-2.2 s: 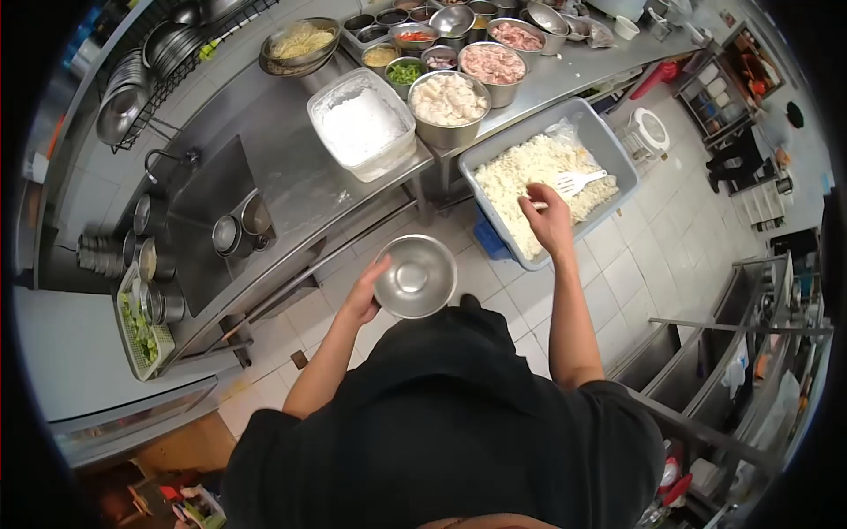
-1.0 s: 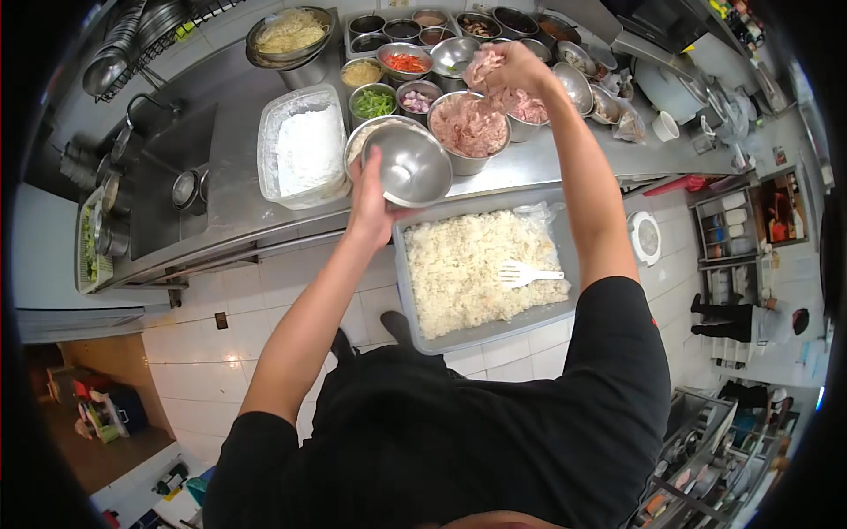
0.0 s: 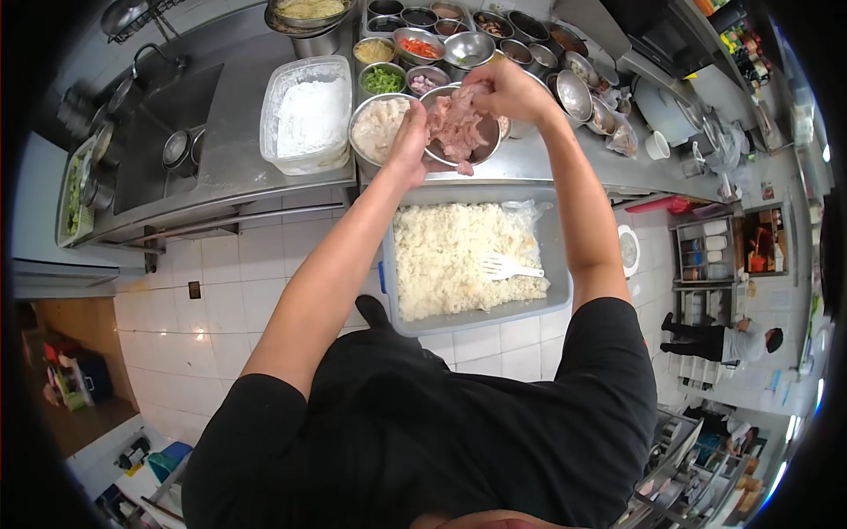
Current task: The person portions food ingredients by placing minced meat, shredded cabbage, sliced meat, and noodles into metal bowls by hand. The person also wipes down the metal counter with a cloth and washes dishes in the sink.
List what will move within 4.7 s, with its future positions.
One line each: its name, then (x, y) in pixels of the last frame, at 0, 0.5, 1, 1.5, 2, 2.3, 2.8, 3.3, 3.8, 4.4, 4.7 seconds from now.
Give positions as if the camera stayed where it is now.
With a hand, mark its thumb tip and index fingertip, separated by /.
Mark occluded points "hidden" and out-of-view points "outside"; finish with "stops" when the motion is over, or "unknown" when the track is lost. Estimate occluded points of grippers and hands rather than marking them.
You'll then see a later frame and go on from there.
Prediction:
small steel bowl: (458, 126) (430, 124) (429, 113) (426, 111) (422, 108) (423, 116) (274, 280) outside outside outside outside
handful of raw sliced meat: (458, 122) (428, 126) (428, 114) (425, 112) (418, 107) (418, 116) (264, 298) outside outside outside outside
left hand: (412, 97)/(451, 109) (394, 107)/(412, 106) (397, 100)/(399, 100) (393, 99)/(402, 101) (382, 100)/(385, 99) (380, 104)/(393, 102) (228, 282)/(236, 287) outside outside outside outside
right hand: (481, 98)/(469, 87) (489, 103)/(492, 95) (465, 133)/(459, 126) (451, 124)/(449, 109) (454, 109)/(452, 101) (537, 21)/(535, 20) (379, 119)/(390, 110) (200, 435)/(202, 431) (201, 489)/(201, 485) (209, 482)/(211, 477) (203, 475)/(205, 472)

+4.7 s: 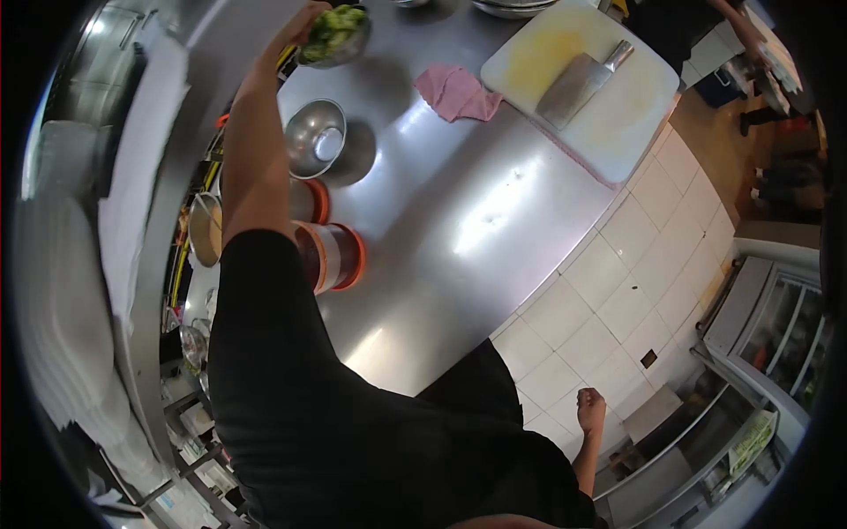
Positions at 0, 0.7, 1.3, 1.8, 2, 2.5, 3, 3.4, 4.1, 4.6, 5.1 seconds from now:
empty steel bowl: (314, 138) (312, 145) (452, 228) (630, 424) (692, 408) (683, 517) (672, 501) (672, 509) (665, 520) (670, 515) (660, 527)
left hand: (318, 25)/(315, 22) (290, 134)/(277, 120) (372, 171)/(370, 164) (585, 336)/(578, 336) (664, 364)/(667, 352) (693, 505)/(696, 502) (674, 497)/(680, 488) (672, 510)/(683, 501) (665, 518)/(664, 520) (671, 510)/(673, 506) (672, 509)/(666, 515)
right hand: (584, 391)/(581, 395) (569, 436)/(565, 439) (569, 446)/(566, 446) (654, 485)/(652, 483) (667, 513)/(665, 511) outside (670, 509)/(673, 508) (675, 503)/(675, 499) (651, 526)/(651, 524) outside outside

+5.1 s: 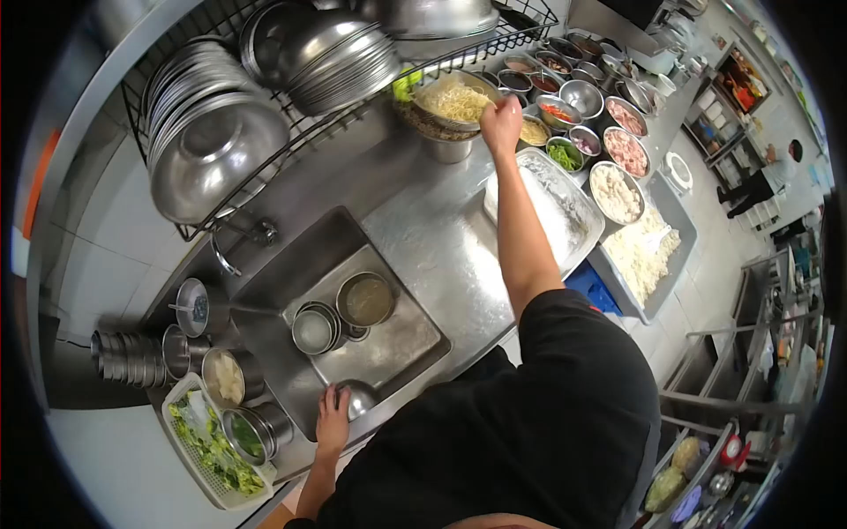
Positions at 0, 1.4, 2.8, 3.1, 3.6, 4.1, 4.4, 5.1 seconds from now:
empty steel bowl: (352, 399) (387, 377) (482, 213) stops
steel colander of yellow noodles: (457, 102) (486, 89) stops
noodles in a clear plastic bag: (466, 95) (473, 74) (470, 64) (470, 63) (468, 80) (480, 79) (486, 74) (493, 72)
small steel bowl: hidden hidden hidden hidden hidden hidden outside (242, 34)
left hand: (335, 411)/(336, 387) (387, 397)/(376, 370) (444, 112)/(427, 112) (434, 90)/(438, 82) (444, 62)/(438, 60) (463, 82)/(454, 78) (386, 10)/(378, 4) (226, 42)/(212, 35)
right hand: (492, 105)/(498, 105) (484, 54)/(474, 54) (482, 31)/(471, 32) (486, 42)/(477, 38) (482, 57)/(467, 58) (477, 63)/(466, 62) (495, 62)/(484, 58) (506, 61)/(495, 55)

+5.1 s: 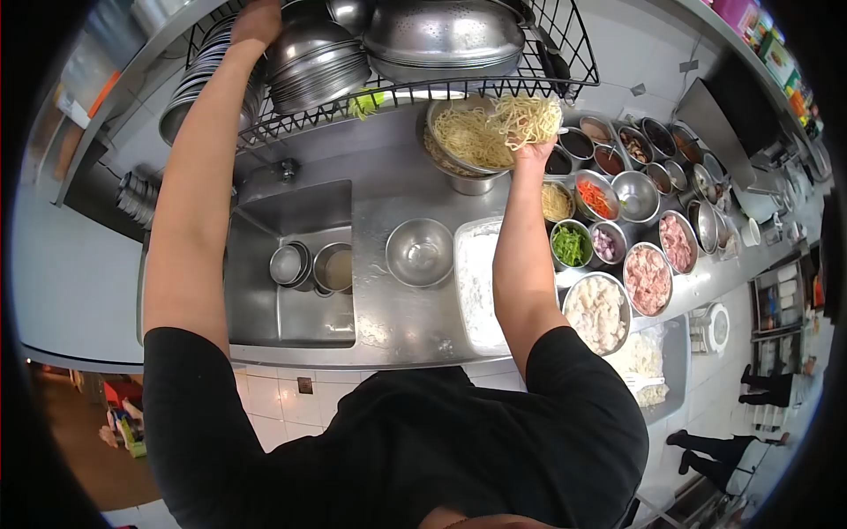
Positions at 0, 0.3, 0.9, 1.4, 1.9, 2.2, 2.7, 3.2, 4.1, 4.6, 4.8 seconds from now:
steel colander of yellow noodles: (474, 134) (474, 134) (474, 134) (474, 134) (474, 134) (474, 134) (474, 134) (474, 134) (485, 124) (560, 177) (529, 236)
noodles in a clear plastic bag: (527, 120) (538, 130) (537, 136) (403, 234) (386, 216) (388, 209) (400, 204) (436, 218) (394, 166) (465, 123) (464, 123)
small steel bowl: (294, 11) (293, 17) (301, 172) (412, 229) (391, 212) (390, 211) (404, 205) (441, 217) (398, 167) (465, 125) (464, 126)
left hand: (274, 17)/(266, 7) (274, 16)/(271, 9) (284, 194)/(251, 197) (397, 247)/(396, 224) (377, 232)/(375, 211) (373, 230)/(372, 209) (384, 224)/(381, 201) (421, 231)/(422, 214) (380, 188)/(374, 169) (449, 126)/(446, 122) (416, 164)/(397, 156)
right hand: (552, 114)/(539, 103) (565, 127)/(553, 113) (565, 139)/(550, 118) (393, 229)/(401, 211) (397, 224)/(384, 202) (529, 144)/(541, 144) (526, 157)/(528, 163) (450, 207)/(448, 203) (523, 136)/(519, 140) (601, 224)/(596, 219) (572, 283)/(569, 281)

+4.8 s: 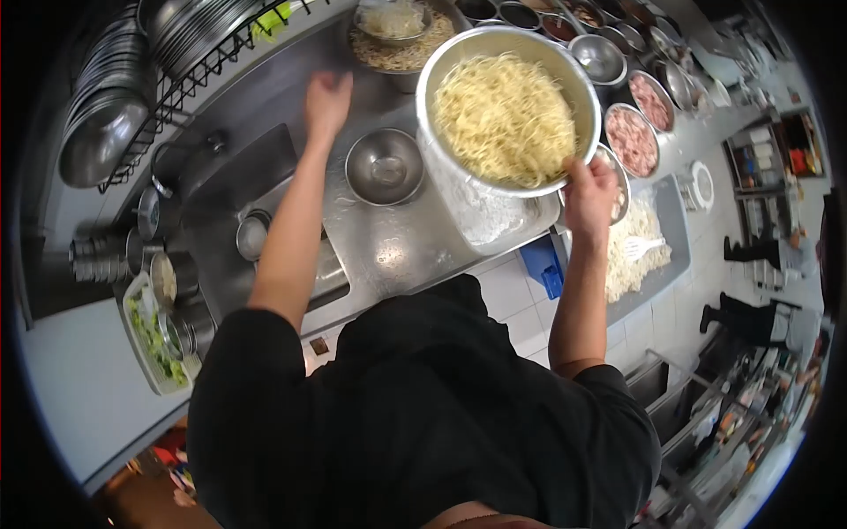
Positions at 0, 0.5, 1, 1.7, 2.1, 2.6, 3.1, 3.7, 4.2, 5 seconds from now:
empty steel bowl: (385, 167) (331, 258) (423, 387) (588, 506) (635, 521) (642, 505) stops
steel colander of yellow noodles: (508, 112) (454, 258) (517, 426) outside outside outside outside (635, 491) (639, 496) (639, 499)
handful of yellow noodles: hidden hidden hidden hidden hidden hidden (587, 527) (633, 485) (633, 486) (637, 493)
left hand: (349, 77)/(326, 76) (316, 231)/(314, 235) (390, 327)/(390, 332) (587, 496)/(587, 493) (637, 512)/(638, 510) (643, 498)/(642, 496) (638, 507)/(631, 499) (650, 475)/(640, 476) (652, 479)/(643, 479) (654, 481)/(644, 483)
right hand: (568, 156)/(563, 153) (501, 316)/(506, 296) (513, 444)/(510, 442) outside outside outside outside (626, 492)/(631, 492) (628, 490)/(635, 491) (634, 497)/(641, 495)

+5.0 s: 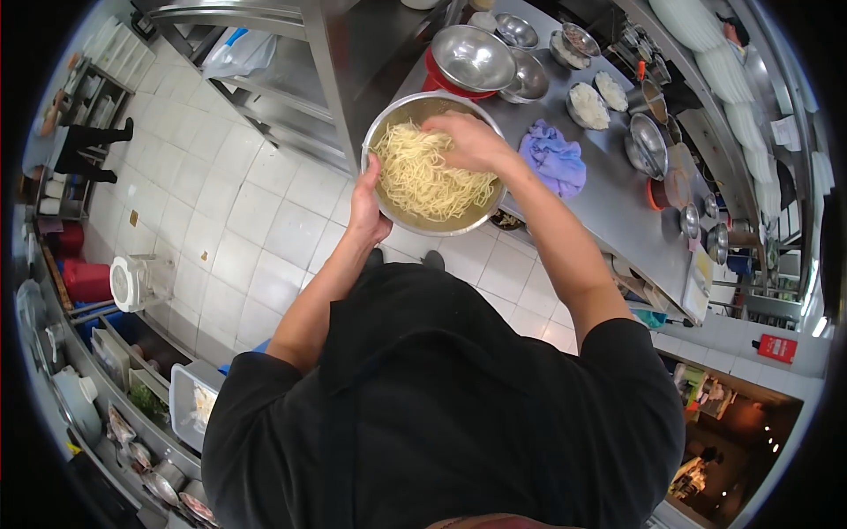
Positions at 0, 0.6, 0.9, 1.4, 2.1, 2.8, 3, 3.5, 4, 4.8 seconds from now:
handful of yellow noodles: (426, 159) (437, 98) (419, 153) (437, 132) (434, 165) (431, 168) (443, 150) (456, 142) (435, 152) (434, 152)
left hand: (370, 155)/(397, 149) (360, 139)/(389, 135) (356, 139)/(380, 133) (364, 144)/(383, 138) (367, 156)/(387, 150) (376, 150)/(397, 144) (371, 151)/(394, 145) (375, 149)/(400, 145) (377, 146)/(401, 141) (373, 139)/(398, 136)
right hand: (441, 154)/(428, 130) (481, 92)/(477, 71) (455, 154)/(439, 123) (473, 129)/(448, 99) (442, 163)/(436, 134) (436, 184)/(442, 147) (437, 151)/(459, 130) (461, 113)/(467, 107) (453, 175)/(424, 144) (460, 183)/(433, 148)

